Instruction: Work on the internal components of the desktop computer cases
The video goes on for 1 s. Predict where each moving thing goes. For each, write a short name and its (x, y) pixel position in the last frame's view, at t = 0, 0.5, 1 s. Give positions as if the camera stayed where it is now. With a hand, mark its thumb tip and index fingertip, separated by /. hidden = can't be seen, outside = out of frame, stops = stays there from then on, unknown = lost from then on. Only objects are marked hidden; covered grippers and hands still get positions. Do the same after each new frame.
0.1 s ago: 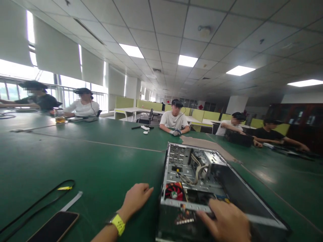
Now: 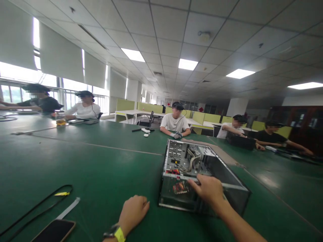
open silver computer case with red fan: (201, 176) (187, 151) (186, 151)
right hand: (191, 181)/(200, 185) (178, 150)/(185, 153) (177, 148)/(183, 152)

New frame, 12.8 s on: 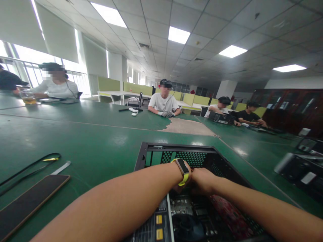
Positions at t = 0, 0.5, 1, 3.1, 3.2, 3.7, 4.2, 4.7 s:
black computer case with mesh panel and red card: (197, 198) (197, 198) hidden (170, 112) stops
silver computer case with red card and black fan: (303, 178) (303, 178) (303, 178) (303, 178) (303, 178) (303, 178) (222, 162) (178, 154)
right hand: (195, 193)/(191, 186) (201, 221)/(191, 204) unknown

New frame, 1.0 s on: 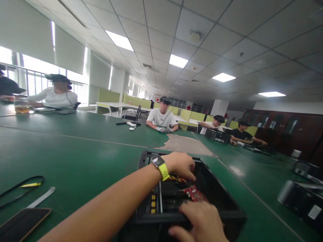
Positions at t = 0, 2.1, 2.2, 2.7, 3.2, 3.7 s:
silver computer case with red card and black fan: (304, 205) (304, 205) (304, 205) (304, 205) (233, 195) (187, 189)
left hand: (193, 181)/(188, 175) (179, 209)/(167, 212) (175, 204)/(166, 206) (197, 227)/(196, 223) (196, 226)/(197, 223) (185, 179)/(184, 175)

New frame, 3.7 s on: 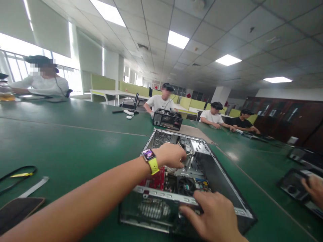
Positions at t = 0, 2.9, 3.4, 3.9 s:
silver computer case with red card and black fan: (184, 182) (166, 123) stops
left hand: (183, 168)/(182, 164) (149, 189)/(143, 193) (149, 188)/(143, 193) (196, 181)/(193, 176)

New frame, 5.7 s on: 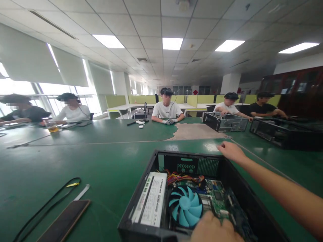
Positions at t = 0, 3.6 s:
left hand: (225, 225)/(216, 223) (183, 184)/(189, 190)

